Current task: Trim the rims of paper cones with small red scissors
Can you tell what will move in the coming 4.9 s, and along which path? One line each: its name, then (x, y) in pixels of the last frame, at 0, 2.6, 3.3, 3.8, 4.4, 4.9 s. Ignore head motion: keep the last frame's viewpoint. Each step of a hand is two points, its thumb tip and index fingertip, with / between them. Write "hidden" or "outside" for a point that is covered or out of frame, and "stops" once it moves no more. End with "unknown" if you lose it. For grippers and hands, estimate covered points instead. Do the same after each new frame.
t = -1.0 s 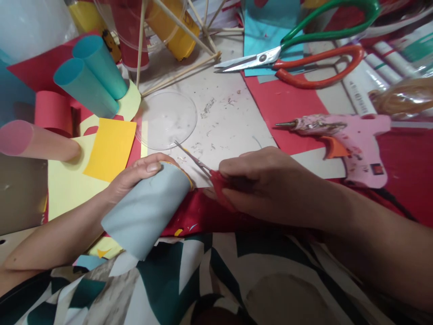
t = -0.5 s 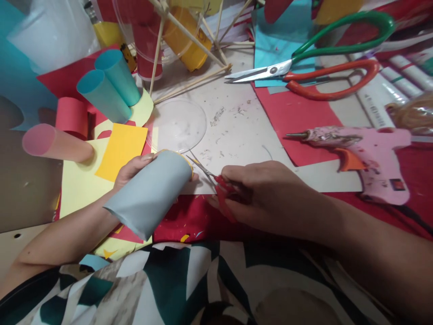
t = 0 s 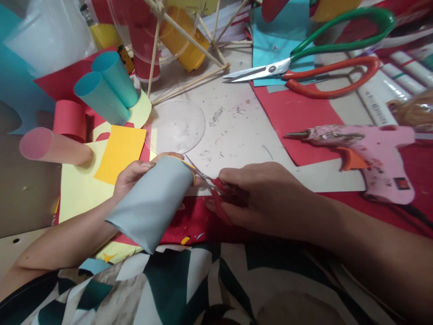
gray-blue paper tube with yellow base: (152, 200) (150, 207) (156, 214) stops
small red scissors: (216, 187) (221, 184) (217, 193) stops
left hand: (152, 162)/(181, 160) (158, 169)/(176, 165) (165, 171)/(184, 174) (163, 173)/(181, 174) stops
right hand: (219, 198)/(237, 202) (224, 197)/(251, 205) (220, 204)/(240, 205) (220, 206)/(249, 207) (222, 209)/(250, 210) (225, 208)/(256, 209)

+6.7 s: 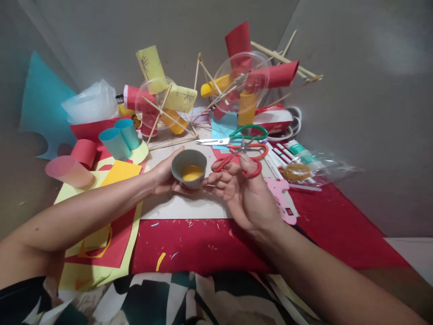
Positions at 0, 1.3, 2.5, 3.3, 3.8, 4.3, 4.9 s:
gray-blue paper tube with yellow base: (189, 169) (192, 167) (192, 167) (189, 165) (167, 146) (182, 158) (186, 158)
small red scissors: (236, 158) (209, 210) (191, 210) (223, 173) (245, 148) (237, 171) (225, 203)
left hand: (189, 149)/(200, 166) (203, 201)/(202, 208) (178, 198)/(175, 200) (185, 182)/(187, 181) (161, 169)/(164, 164) (178, 180)/(183, 174) (142, 165)/(140, 138)
right hand: (241, 151)/(218, 168) (219, 220)/(216, 247) (193, 210)/(205, 245) unknown

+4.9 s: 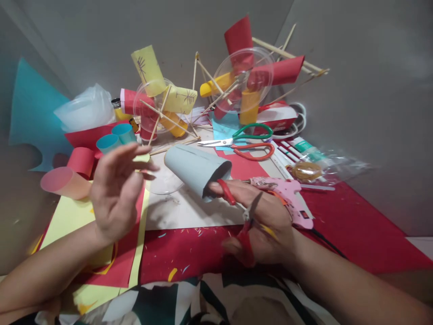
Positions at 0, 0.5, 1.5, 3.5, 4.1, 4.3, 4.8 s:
gray-blue paper tube with yellow base: (197, 169) (179, 205) (152, 220) (160, 225) (164, 227) (162, 224) (150, 239)
small red scissors: (246, 219) (208, 259) (213, 194) (206, 217) (206, 221) (212, 209) (212, 210)
left hand: (147, 178)/(144, 149) (173, 172)/(178, 181) (167, 184)/(180, 193) (170, 188)/(182, 200) (174, 190)/(188, 200) (175, 188)/(188, 196) (172, 201)/(197, 204)
right hand: (215, 245)/(210, 188) (205, 277)/(184, 227) (198, 211)/(205, 212) (208, 228)/(224, 231) (207, 235)/(225, 235) (209, 224)/(226, 237) (220, 206)/(233, 240)

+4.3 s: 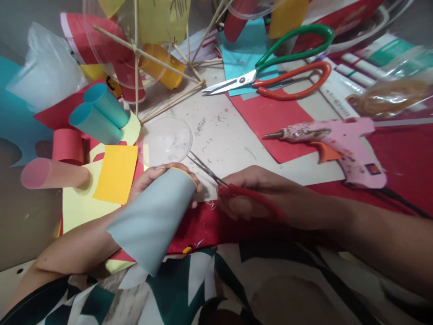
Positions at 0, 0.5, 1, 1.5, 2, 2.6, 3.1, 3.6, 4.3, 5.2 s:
gray-blue paper tube with yellow base: (154, 218) (139, 240) (128, 237) (135, 237) (128, 235) (149, 215) (154, 221) (156, 222) stops
small red scissors: (222, 185) (222, 187) (222, 184) (221, 184) (223, 184) (217, 193) (213, 196) (214, 198) stops
left hand: (166, 165)/(187, 173) (165, 184)/(200, 181) (154, 180)/(183, 181) (156, 177)/(198, 171) (149, 176)/(189, 142) (161, 163)/(186, 177) (165, 168)/(185, 182) (167, 170)/(184, 178) (167, 170)/(181, 177) (171, 168)/(184, 181)
right hand: (219, 209)/(245, 218) (234, 182)/(254, 223) (233, 180)/(252, 216) (230, 188)/(243, 216) (234, 194)/(244, 220) (217, 214)/(237, 212) (217, 212)/(238, 210) (216, 214)/(244, 213) (219, 215)/(245, 216) (220, 211)/(246, 212)

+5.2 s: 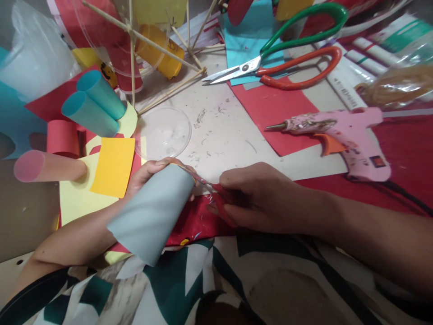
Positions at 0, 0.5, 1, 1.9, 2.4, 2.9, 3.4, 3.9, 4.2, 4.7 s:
gray-blue paper tube with yellow base: (153, 212) (153, 210) (152, 209) (156, 215) (156, 215) (157, 218) (157, 219) (157, 217) (160, 221) (159, 223)
left hand: (168, 160)/(182, 174) (167, 161)/(181, 171) (164, 159)/(180, 171) (170, 165)/(184, 174) (168, 166)/(183, 173) (176, 169)/(189, 176) (176, 170)/(186, 176) (177, 166)/(194, 178) (180, 168)/(196, 177) (180, 168)/(196, 183)
right hand: (218, 204)/(245, 205) (220, 201)/(248, 205) (222, 202)/(244, 200) (222, 204)/(252, 202) (225, 204)/(261, 200) (226, 204)/(257, 199) (226, 203)/(261, 199) (226, 201)/(254, 200) (226, 205)/(249, 201) (224, 210)/(258, 206)

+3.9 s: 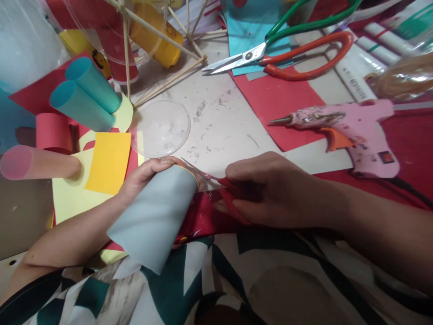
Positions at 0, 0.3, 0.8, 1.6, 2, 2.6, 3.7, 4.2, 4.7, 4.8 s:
gray-blue paper tube with yellow base: (154, 218) (158, 222) (156, 224) (157, 225) (157, 226) (156, 225) (149, 219) (164, 239) (148, 199) (151, 200)
small red scissors: (221, 185) (218, 188) (218, 192) (215, 194) (215, 194) (215, 195) (221, 180) (224, 176) (222, 176) (220, 178)
left hand: (176, 163)/(194, 175) (178, 165)/(195, 175) (179, 165)/(196, 181) (179, 166)/(198, 180) (180, 167)/(197, 179) (180, 169)/(196, 185) (162, 139)/(186, 159) (175, 184)/(204, 203) (157, 149)/(190, 164) (159, 149)/(190, 160)
right hand: (227, 199)/(257, 199) (226, 203)/(251, 199) (224, 208)/(261, 205) (228, 211)/(256, 206) (228, 207)/(256, 203) (229, 213)/(255, 207) (221, 200)/(257, 201) (223, 197)/(257, 200) (226, 195)/(259, 198) (227, 195)/(257, 200)

